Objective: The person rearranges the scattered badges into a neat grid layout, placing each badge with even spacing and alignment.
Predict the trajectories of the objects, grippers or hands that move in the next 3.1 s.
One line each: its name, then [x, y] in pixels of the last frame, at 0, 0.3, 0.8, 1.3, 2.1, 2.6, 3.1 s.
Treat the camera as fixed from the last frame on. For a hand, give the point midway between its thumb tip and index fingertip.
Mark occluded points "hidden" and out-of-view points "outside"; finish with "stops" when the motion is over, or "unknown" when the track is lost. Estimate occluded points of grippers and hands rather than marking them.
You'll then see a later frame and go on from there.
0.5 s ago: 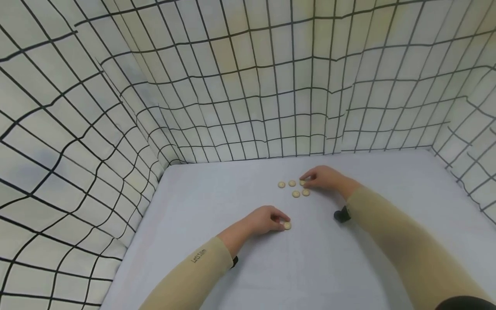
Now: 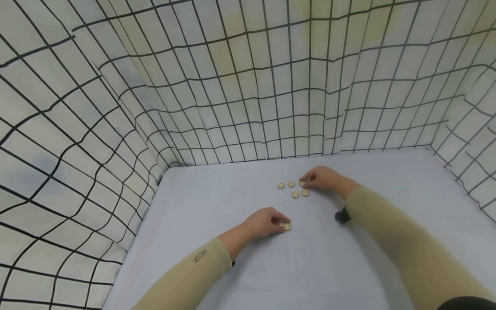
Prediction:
round yellow badge: [288, 226] [287, 227] [288, 227] [288, 227] [283, 218] [281, 199] [281, 196]
left hand: [278, 225] [278, 226] [279, 227] [279, 227] [275, 217] [273, 198] [272, 195]

